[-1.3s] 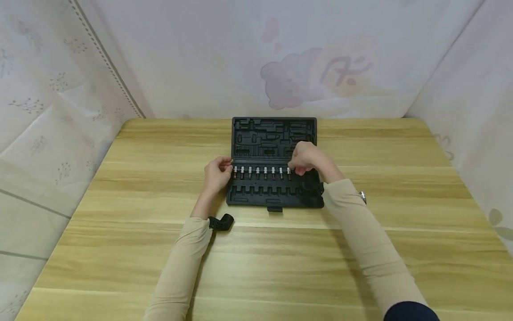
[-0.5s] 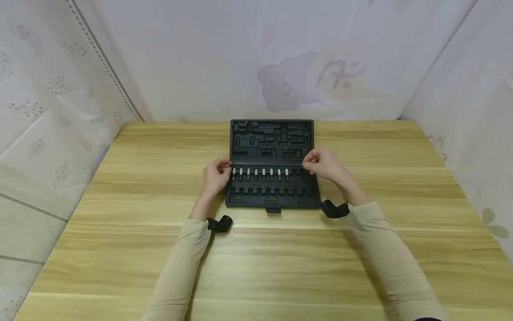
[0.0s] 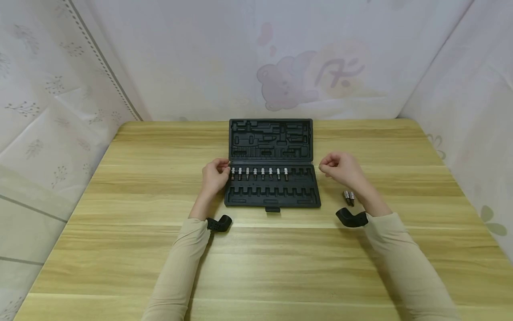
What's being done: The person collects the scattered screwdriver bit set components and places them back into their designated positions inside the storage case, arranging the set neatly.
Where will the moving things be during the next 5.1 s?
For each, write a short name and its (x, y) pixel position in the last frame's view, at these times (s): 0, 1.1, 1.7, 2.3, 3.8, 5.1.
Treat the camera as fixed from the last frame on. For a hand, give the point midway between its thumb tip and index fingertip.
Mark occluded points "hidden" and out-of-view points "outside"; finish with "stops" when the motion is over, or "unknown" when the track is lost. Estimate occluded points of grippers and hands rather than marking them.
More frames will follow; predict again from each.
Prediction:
silver and black socket bit: (359, 196) (359, 196) (360, 199) (360, 198) (329, 184) (295, 173)
right hand: (331, 167) (369, 189) (372, 196) (369, 194) (339, 180) (304, 171)

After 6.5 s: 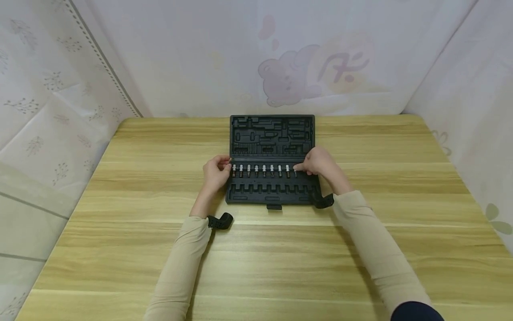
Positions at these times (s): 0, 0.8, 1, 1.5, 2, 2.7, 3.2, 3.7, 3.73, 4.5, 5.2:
silver and black socket bit: (354, 196) (354, 196) (354, 196) (354, 196) (354, 196) (355, 195) (338, 184) (323, 178) (322, 177) (306, 171) (304, 170)
right hand: (310, 171) (338, 172) (346, 177) (363, 186) (369, 196) (364, 193) (351, 182) (333, 175) (332, 174) (315, 168) (316, 170)

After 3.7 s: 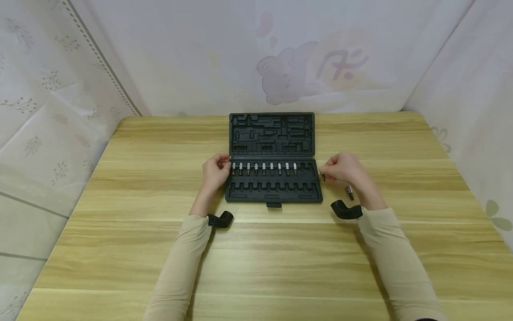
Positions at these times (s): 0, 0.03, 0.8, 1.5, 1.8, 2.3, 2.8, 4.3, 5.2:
silver and black socket bit: (323, 176) (321, 175) (305, 169) stops
right hand: (333, 173) (332, 172) (314, 166) (315, 167) (316, 168) (316, 165) (316, 166) (318, 162) (316, 167)

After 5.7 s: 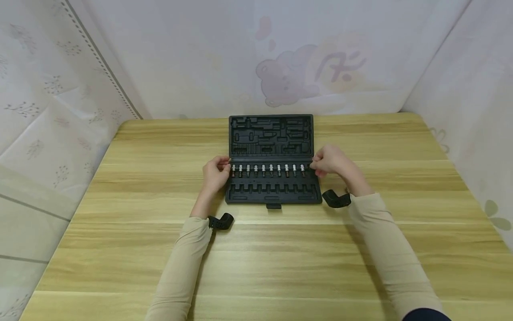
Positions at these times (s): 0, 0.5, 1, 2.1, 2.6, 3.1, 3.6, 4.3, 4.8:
silver and black socket bit: hidden (350, 194) (350, 194) (351, 195) (348, 193) (332, 180) (319, 173) (311, 170) (310, 170)
right hand: (324, 168) (334, 173) (347, 179) (361, 194) (358, 191) (343, 178) (328, 170) (322, 167) (322, 168)

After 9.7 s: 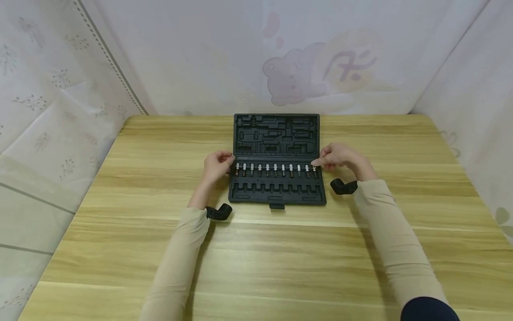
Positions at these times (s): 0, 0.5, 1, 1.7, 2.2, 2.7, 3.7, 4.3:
black plastic storage case: (277, 160) (277, 159) (277, 160) (277, 158) (278, 159) (278, 163) (278, 176) (277, 180)
left hand: (241, 156) (242, 133) (244, 129) (243, 130) (241, 129) (240, 136) (237, 154) (239, 184)
right hand: (327, 164) (329, 134) (328, 130) (331, 132) (332, 133) (335, 140) (338, 158) (334, 185)

